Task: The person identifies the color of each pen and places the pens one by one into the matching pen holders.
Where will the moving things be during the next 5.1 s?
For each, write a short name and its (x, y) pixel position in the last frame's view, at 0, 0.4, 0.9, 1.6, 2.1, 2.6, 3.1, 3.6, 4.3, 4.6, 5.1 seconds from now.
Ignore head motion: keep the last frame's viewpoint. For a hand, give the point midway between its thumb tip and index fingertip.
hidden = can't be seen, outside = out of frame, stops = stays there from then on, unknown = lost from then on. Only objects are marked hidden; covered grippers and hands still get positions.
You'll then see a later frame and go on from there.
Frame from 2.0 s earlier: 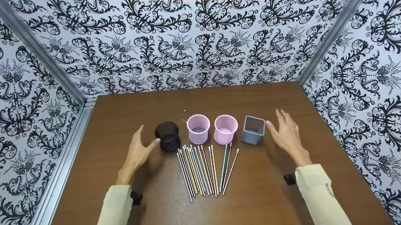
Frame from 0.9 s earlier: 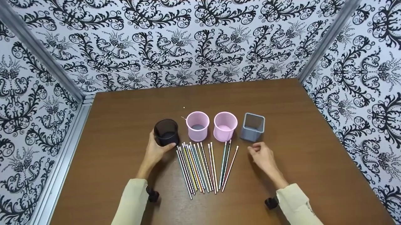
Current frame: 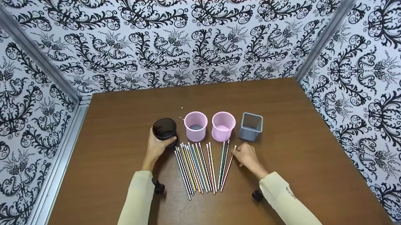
red pencil with white tip: (228, 169) (237, 170) (231, 166) (211, 141) (196, 125) (186, 115) (175, 112) (171, 111) (170, 124) (170, 126) (166, 119)
right hand: (236, 155) (237, 155) (228, 148) (210, 124) (196, 110) (185, 101) (175, 98) (172, 97) (169, 115) (170, 118) (179, 115)

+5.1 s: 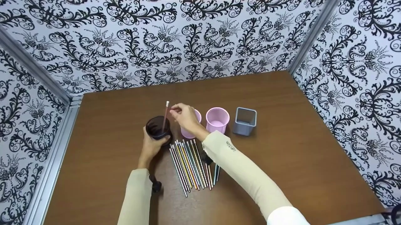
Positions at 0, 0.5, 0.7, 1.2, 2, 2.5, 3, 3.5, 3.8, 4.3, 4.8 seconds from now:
black pencil with white tip: (219, 173) (219, 173) (219, 173) (219, 173) (219, 173) (216, 161) (220, 163) (222, 162) (220, 161) (212, 141) (201, 105)
left hand: (162, 132) (160, 133) (157, 137) (163, 151) (185, 138) (187, 129) (191, 125) stops
right hand: (172, 112) (180, 111) (184, 114) (203, 129) (224, 145) (223, 152) (224, 154) (224, 154) (224, 151) (215, 133) (205, 102)

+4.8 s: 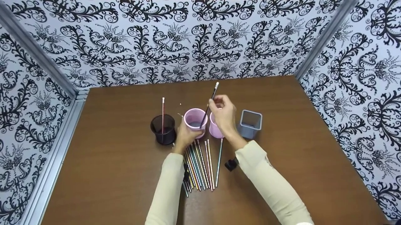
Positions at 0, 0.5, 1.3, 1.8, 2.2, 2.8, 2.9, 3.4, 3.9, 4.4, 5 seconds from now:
black pencil with white tip: (209, 105) (202, 111) (199, 108) stops
left hand: (198, 125) (197, 126) (197, 126) (197, 126) (197, 126) (192, 129) (191, 130) (209, 156) (222, 167) (220, 170) (219, 170)
right hand: (211, 102) (204, 111) (206, 114) (207, 116) (210, 121) (223, 135) (227, 136) (228, 132) (224, 127) stops

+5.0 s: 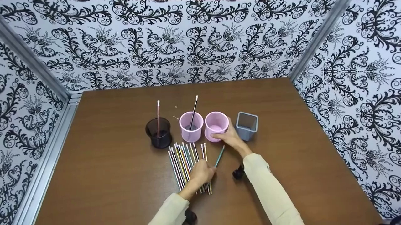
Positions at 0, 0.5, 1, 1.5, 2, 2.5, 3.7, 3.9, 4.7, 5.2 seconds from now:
teal pencil with white tip: (216, 167) (204, 167) (202, 129) (206, 103) (209, 107) (211, 112) (210, 116) (211, 115) (216, 116) (216, 116)
left hand: (215, 173) (204, 174) (205, 137) (209, 110) (212, 113) (212, 117) (212, 118) (208, 116) (209, 141) (207, 157)
right hand: (218, 128) (217, 130) (216, 130) (215, 131) (215, 131) (215, 131) (216, 130) (216, 131) (217, 133) (231, 147)

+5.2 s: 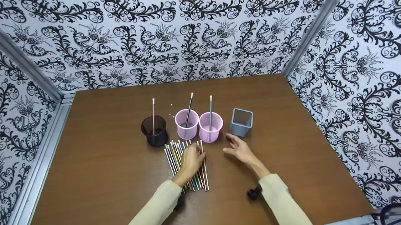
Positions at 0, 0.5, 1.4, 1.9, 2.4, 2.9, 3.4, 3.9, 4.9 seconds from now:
yellow pencil with white tip: (205, 166) (205, 165) (208, 166) (206, 167) (212, 162) (223, 134) (228, 103) (232, 103) (232, 118)
left hand: (204, 154) (207, 159) (207, 158) (207, 161) (217, 157) (225, 130) (227, 97) (232, 99) (234, 120)
right hand: (226, 144) (252, 133) (241, 122) stops

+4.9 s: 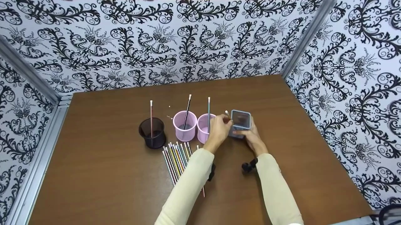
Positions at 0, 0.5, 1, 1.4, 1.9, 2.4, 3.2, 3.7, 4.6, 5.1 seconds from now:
red pencil with white tip: (204, 191) (204, 191) (204, 191) (204, 191) (204, 191) (204, 191) (204, 191) (204, 191) (187, 177) (187, 178)
left hand: (232, 122) (231, 120) (226, 117) (205, 121) (157, 130) (151, 135) (156, 133) stops
right hand: (240, 125) (240, 125) (240, 125) (240, 125) (240, 127) (241, 127) (242, 142) (225, 152) (202, 159) (198, 158)

